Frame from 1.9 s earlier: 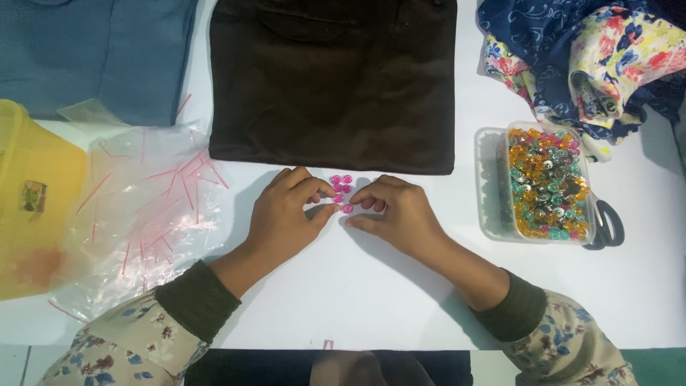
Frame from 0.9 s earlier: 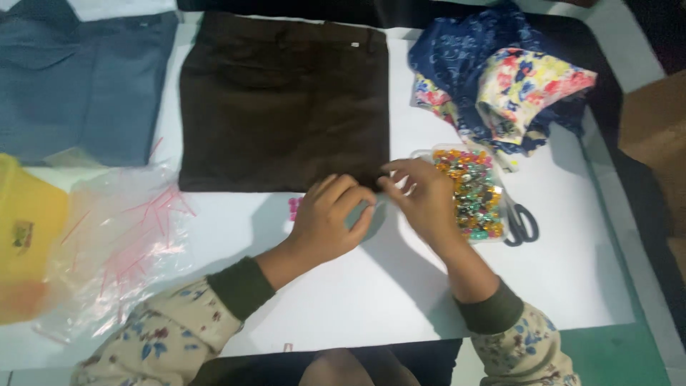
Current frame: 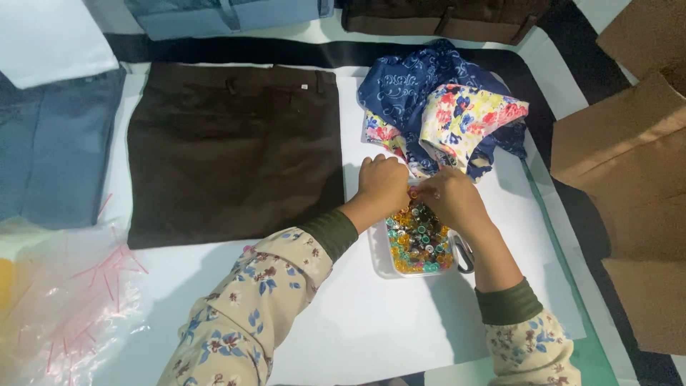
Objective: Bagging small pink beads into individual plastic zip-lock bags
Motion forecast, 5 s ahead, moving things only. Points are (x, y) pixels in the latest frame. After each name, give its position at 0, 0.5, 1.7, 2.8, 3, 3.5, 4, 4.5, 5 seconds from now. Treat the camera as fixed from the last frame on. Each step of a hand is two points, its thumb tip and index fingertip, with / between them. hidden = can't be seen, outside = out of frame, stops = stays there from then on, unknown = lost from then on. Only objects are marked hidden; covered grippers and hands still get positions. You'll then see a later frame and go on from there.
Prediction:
small clear zip-lock bag: hidden hidden hidden hidden hidden (6, 343) (66, 300) (155, 262) (171, 261)
left hand: (402, 192)/(398, 184) (402, 192)/(402, 193) (246, 275)/(243, 254) (75, 332)/(62, 320) (32, 347)/outside outside (27, 328)/(35, 323) (136, 255)/(140, 243) (178, 254)/(174, 254)
right hand: (418, 197)/(417, 191) (416, 190)/(422, 189) (287, 277)/(286, 265) (125, 337)/(119, 332) (65, 330)/(46, 321) (15, 325)/(6, 323) (95, 291)/(100, 282) (177, 251)/(178, 240) (173, 258)/(166, 238)

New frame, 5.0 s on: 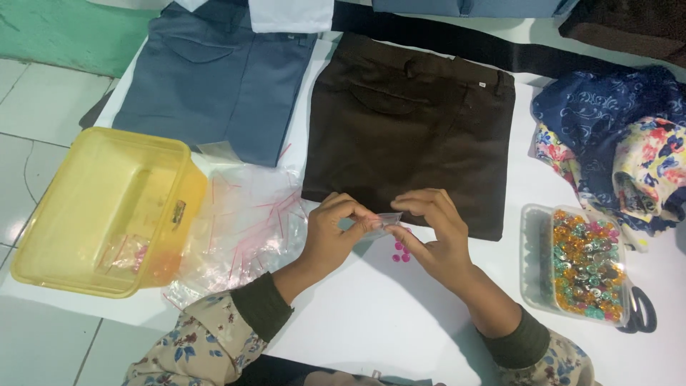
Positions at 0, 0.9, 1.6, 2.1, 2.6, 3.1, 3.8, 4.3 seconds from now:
small clear zip-lock bag: (379, 225) (379, 232) (370, 227) (373, 234) (372, 240) (377, 226) stops
small pink bead: (405, 258) (405, 258) (405, 258) (405, 258) (405, 258) (405, 258) (403, 241) hidden
small pink bead: (396, 257) hidden (397, 261) (398, 240) hidden hidden hidden hidden
left hand: (379, 220)/(375, 219) (387, 256)/(389, 211) (388, 243)/(385, 207) (402, 250)/(395, 216) (395, 258)/(400, 216) (389, 250)/(388, 206) stops
right hand: (387, 223)/(393, 203) (389, 247)/(387, 246) (398, 260)/(399, 255) (397, 244)/(396, 235) (388, 247)/(385, 246) (409, 234)/(412, 222) (412, 251)/(406, 239) (415, 255)/(413, 251)

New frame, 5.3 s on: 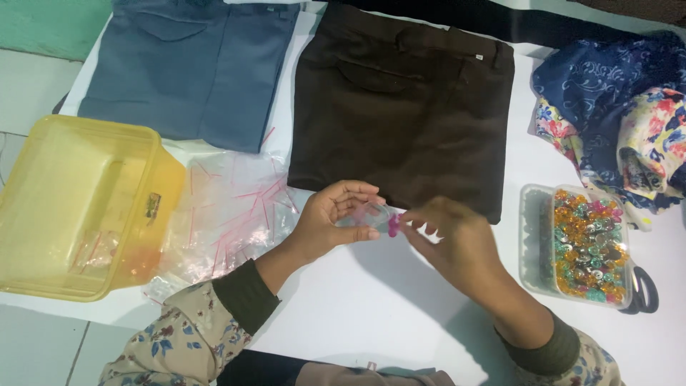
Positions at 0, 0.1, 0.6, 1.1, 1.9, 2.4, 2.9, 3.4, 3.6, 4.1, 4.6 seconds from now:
right hand: (406, 228)/(403, 220) (401, 238)/(396, 234) (396, 237)/(396, 232) (401, 221)/(401, 208) (404, 229)/(409, 227) (399, 220)/(402, 209) (407, 218)/(404, 210) (412, 217)/(416, 207) (392, 225)/(397, 212) (396, 225)/(395, 218) (396, 229)/(398, 222)

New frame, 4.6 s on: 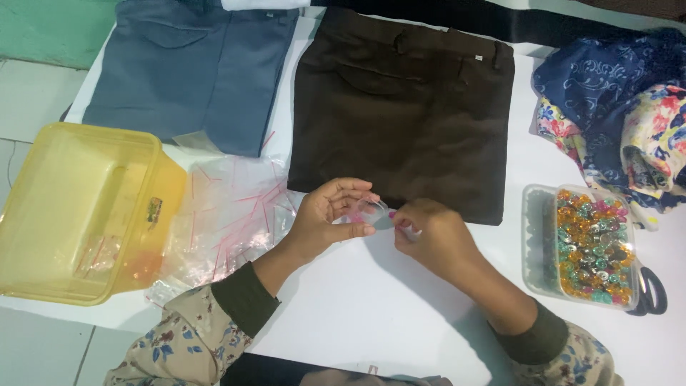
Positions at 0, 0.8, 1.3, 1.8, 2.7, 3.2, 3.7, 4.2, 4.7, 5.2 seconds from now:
small clear zip-lock bag: (367, 214) (368, 216) (368, 214) (372, 225) (368, 234) (182, 239) (137, 239) (149, 247) (124, 257) (124, 257)
left hand: (376, 234)/(370, 188) (375, 225)/(372, 188) (377, 227)/(373, 189) (379, 230)/(380, 194) (358, 223)/(366, 211) (51, 245)/(46, 235) (5, 258)/(10, 226) (35, 254)/(50, 228) (158, 236)/(155, 195) (451, 225)/(463, 224)
right hand: (397, 231)/(398, 223) (391, 219)/(389, 212) (400, 206)/(399, 197) (388, 221)/(388, 205) (370, 218)/(369, 213) (143, 269)/(158, 269) (90, 243)/(79, 235) (98, 260)/(103, 242) (184, 230)/(183, 222) (508, 236)/(504, 219)

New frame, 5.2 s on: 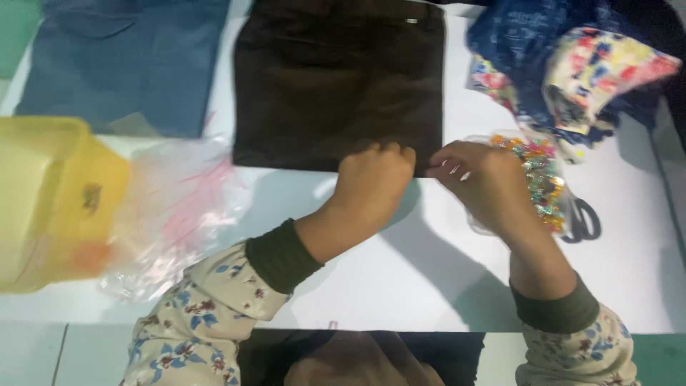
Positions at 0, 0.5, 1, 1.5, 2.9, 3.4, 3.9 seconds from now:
left hand: (387, 172)/(397, 170) (514, 151)/(526, 149) (526, 158)/(535, 151) (526, 146)/(541, 141) (534, 146)/(548, 141) (529, 147)/(541, 145) (528, 160)/(544, 143)
right hand: (437, 173)/(432, 158) (579, 145)/(566, 133) (553, 163)/(543, 150) (566, 155)/(561, 145) (546, 158)/(547, 148) stops

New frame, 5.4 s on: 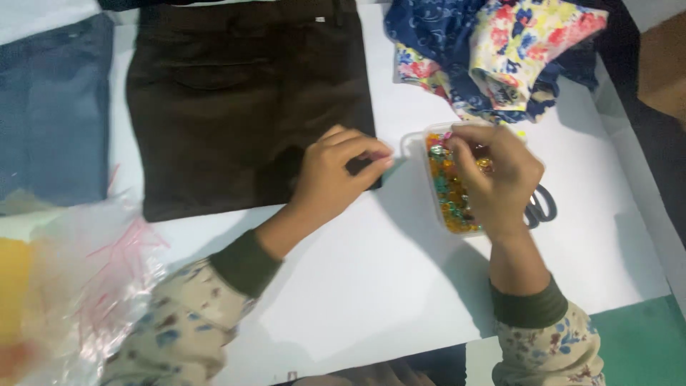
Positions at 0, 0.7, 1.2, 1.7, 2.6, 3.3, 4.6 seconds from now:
small pink bead: (388, 158) (261, 221) (272, 215) (269, 213) (264, 211) (264, 211) hidden
small pink bead: (448, 136) (275, 220) (281, 215) (282, 213) (282, 209) (282, 209) hidden
small pink bead: hidden hidden hidden hidden (478, 138) (502, 117) (270, 227)
small pink bead: hidden hidden hidden hidden hidden (476, 134) (255, 230)
left hand: (392, 161)/(388, 154) (264, 223)/(265, 221) (263, 217)/(261, 215) (330, 205)/(335, 197) (466, 136)/(463, 134) (476, 138)/(469, 135) (258, 233)/(254, 231)
right hand: (454, 137)/(457, 127) (272, 222)/(271, 217) (279, 222)/(273, 212) (392, 156)/(389, 135) (493, 145)/(488, 132) (502, 122)/(502, 110) (271, 232)/(265, 225)

